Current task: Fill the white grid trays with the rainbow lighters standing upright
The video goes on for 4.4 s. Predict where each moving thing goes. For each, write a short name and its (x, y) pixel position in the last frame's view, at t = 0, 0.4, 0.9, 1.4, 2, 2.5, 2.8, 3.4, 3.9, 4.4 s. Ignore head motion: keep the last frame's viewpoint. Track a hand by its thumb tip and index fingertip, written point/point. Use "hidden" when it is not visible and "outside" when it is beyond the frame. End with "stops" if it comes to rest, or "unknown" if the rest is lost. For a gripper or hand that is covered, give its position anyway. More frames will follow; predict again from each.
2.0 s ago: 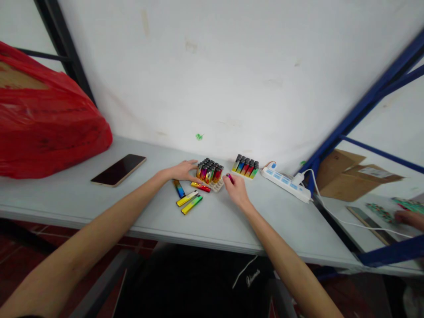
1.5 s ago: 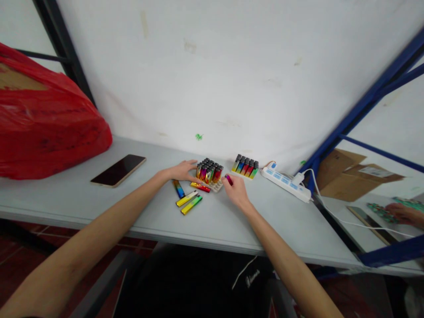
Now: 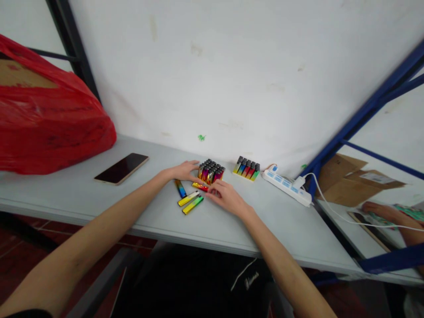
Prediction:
green and gold lighter: (193, 205) (195, 201) (218, 184) (225, 183) (225, 184) (221, 184) (218, 185) (218, 182) hidden hidden
silver and gold lighter: (189, 199) (189, 199) (189, 199) (189, 199) (189, 199) (189, 199) (189, 199) (189, 199) (189, 198) (212, 186)
right hand: (206, 195)/(207, 194) (203, 199)/(200, 198) (218, 178)/(218, 177) (222, 174)/(220, 176) (224, 174)/(226, 189) unknown

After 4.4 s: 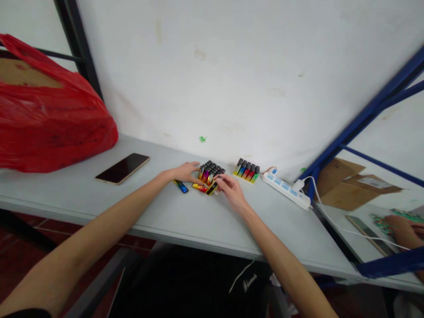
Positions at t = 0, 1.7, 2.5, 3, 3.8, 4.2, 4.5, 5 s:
silver and gold lighter: (213, 187) (226, 179) (223, 177) stops
blue and gold lighter: (182, 185) (182, 185) (181, 185) (199, 198) (238, 179) stops
right hand: (217, 180)/(214, 182) (227, 177)/(228, 180) (185, 202)/(180, 197) (197, 201)/(196, 198) (238, 170)/(233, 176) (236, 172)/(232, 180) (230, 179)/(229, 182) (229, 175)/(236, 187)

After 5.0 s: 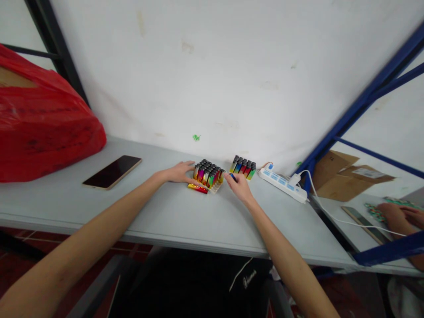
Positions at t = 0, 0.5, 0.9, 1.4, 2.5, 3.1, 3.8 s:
blue and gold lighter: (234, 178) (234, 177) (230, 177) (221, 178) stops
red and gold lighter: (198, 188) (198, 188) (198, 188) (198, 188) (218, 172) (230, 176) hidden
right hand: (224, 174)/(232, 186) (229, 170)/(227, 176) (224, 174)/(227, 182) (217, 179)/(224, 187) (224, 171)/(223, 172) (230, 166)/(225, 172) unknown

